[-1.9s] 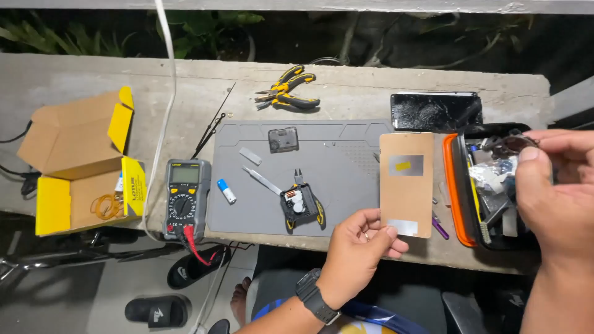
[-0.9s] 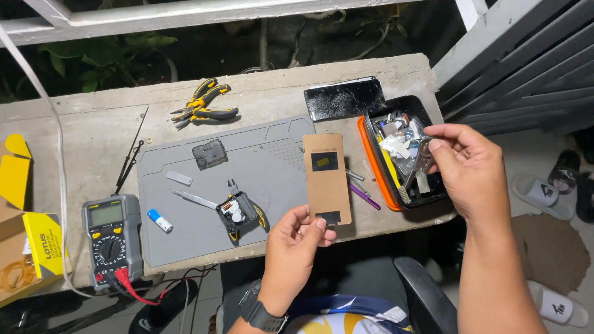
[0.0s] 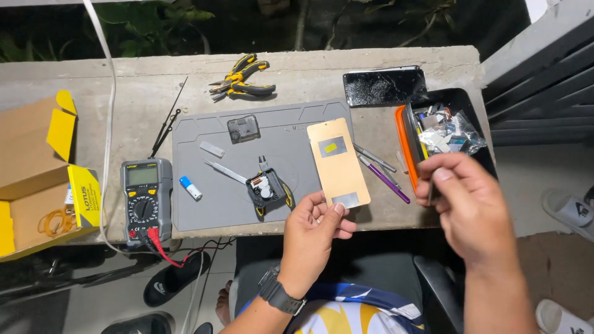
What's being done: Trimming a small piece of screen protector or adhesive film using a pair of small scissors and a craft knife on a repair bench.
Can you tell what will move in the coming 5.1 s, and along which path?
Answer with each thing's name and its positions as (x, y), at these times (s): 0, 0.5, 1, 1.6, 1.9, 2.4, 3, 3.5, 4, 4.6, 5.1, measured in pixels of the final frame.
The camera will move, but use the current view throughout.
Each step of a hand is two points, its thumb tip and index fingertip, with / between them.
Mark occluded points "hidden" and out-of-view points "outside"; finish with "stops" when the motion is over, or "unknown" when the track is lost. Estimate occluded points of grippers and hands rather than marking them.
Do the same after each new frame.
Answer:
small metal folding scissors: (432, 188) hidden hidden hidden (366, 213) (366, 216) (362, 220) (360, 225) (352, 214) (382, 262) (356, 210)
left hand: (339, 205)/(336, 198) (338, 212)/(320, 184) (341, 220)/(331, 192) (357, 225)/(355, 211) (357, 217)/(358, 211) (353, 221)/(358, 220) (361, 227)/(358, 233) (360, 236)/(355, 227) (336, 225)/(345, 217) (357, 258)/(372, 261) (342, 228)/(351, 221)
right hand: (437, 173)/(423, 167) (367, 191)/(361, 181) (356, 194)/(352, 184) (359, 197)/(359, 179) (370, 200)/(374, 183) (373, 221)/(372, 197) (370, 236)/(373, 228) (367, 239)/(367, 235) (385, 208)/(378, 212) (376, 213)/(368, 226) (380, 214)/(370, 215)

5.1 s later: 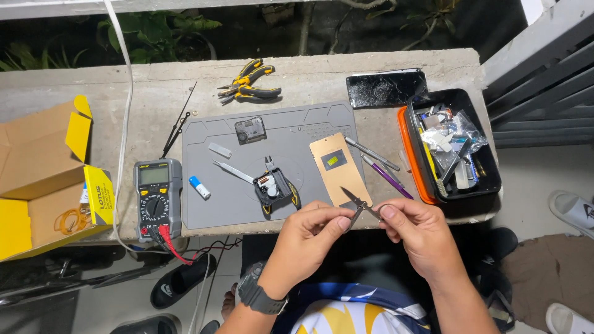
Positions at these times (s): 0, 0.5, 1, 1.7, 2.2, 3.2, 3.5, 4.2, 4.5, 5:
gold rectangular sheet with silver patches: (340, 173) (340, 173) (340, 173) (340, 173) (340, 173) (340, 173) (340, 173) (346, 172) (349, 173) (349, 162)
small metal folding scissors: (360, 205) (355, 201) (391, 185) (385, 201) (382, 213) (404, 215) (386, 209) (382, 205) (397, 204) (400, 212)
left hand: (347, 221)/(356, 216) (346, 212)/(350, 203) (348, 216)/(349, 201) (342, 228)/(343, 217) (342, 222)/(342, 209) (340, 224)/(341, 210) (341, 223)/(341, 210) (338, 223)/(339, 211) (339, 208)/(331, 195) (351, 196)/(354, 194)
right hand: (384, 210)/(374, 211) (366, 218)/(353, 219) (407, 202)/(405, 194) (409, 210)/(397, 204) (387, 225)/(401, 201) (386, 217)/(389, 212) (375, 208)/(377, 202) (365, 210)/(377, 204) (377, 214)/(392, 206) (397, 218)/(402, 207)

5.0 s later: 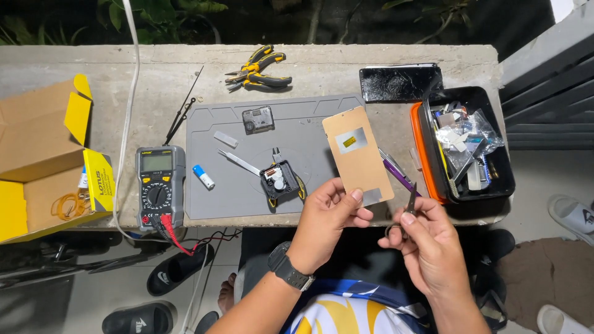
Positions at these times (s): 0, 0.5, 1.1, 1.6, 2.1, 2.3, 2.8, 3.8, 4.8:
small metal folding scissors: (408, 212) (388, 223) (388, 228) (378, 230) (377, 227) stops
left hand: (360, 193)/(362, 190) (358, 188)/(353, 190) (357, 189)/(356, 181) (363, 202)/(360, 181) (360, 201)/(361, 187) (361, 202)/(359, 191) (361, 201)/(361, 192) (362, 201)/(361, 191) (364, 205)/(359, 199)
right hand: (405, 217)/(410, 206) (396, 246)/(380, 208) (381, 247)/(384, 223) (369, 250)/(369, 221) (369, 245)/(368, 220) (369, 242)/(367, 220) stops

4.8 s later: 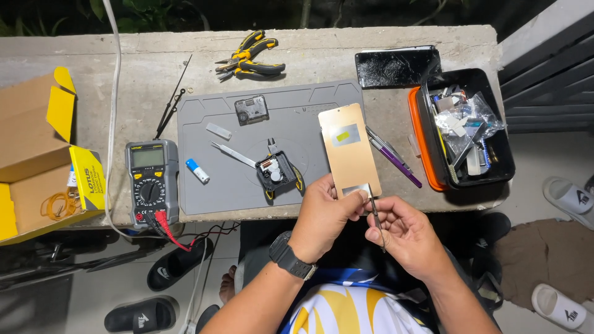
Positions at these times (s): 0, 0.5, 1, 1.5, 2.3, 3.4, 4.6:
gold rectangular sheet with silver patches: (349, 151) (353, 155) (353, 154) (354, 155) (360, 143) (394, 159) (396, 172)
left hand: (364, 195)/(360, 189) (367, 198)/(364, 192) (368, 199)/(364, 194) (370, 199)/(367, 195) (357, 183)/(356, 185) (352, 183)/(355, 164) (350, 192)/(363, 173)
right hand: (368, 230)/(368, 212) (367, 232)/(367, 216) (365, 234)/(366, 213) (362, 233)/(367, 214) (357, 229)/(379, 211) (384, 236)/(372, 213) (381, 236)/(363, 215)

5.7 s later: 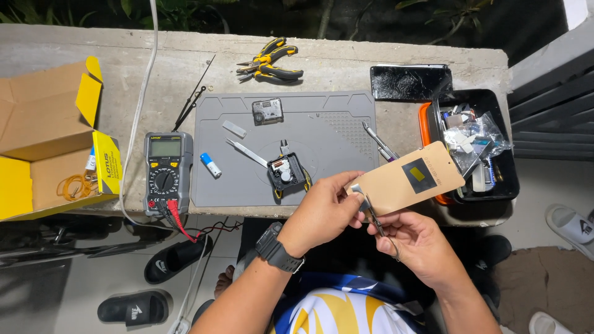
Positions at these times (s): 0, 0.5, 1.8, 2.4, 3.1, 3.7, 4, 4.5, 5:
gold rectangular sheet with silver patches: (407, 180) (409, 181) (399, 180) (400, 184) (413, 182) (398, 181) stops
left hand: (360, 195)/(372, 178) (358, 196)/(370, 174) (355, 198)/(371, 176) (355, 200)/(371, 177) (364, 193)/(362, 194) (359, 193)/(356, 208) (358, 190)/(353, 204) (356, 191)/(352, 203) (354, 198)/(359, 201)
right hand: (379, 244)/(376, 224) (377, 244)/(375, 224) (377, 246)/(376, 223) (375, 245)/(376, 228) (378, 244)/(393, 225) (376, 241)/(376, 212) stops

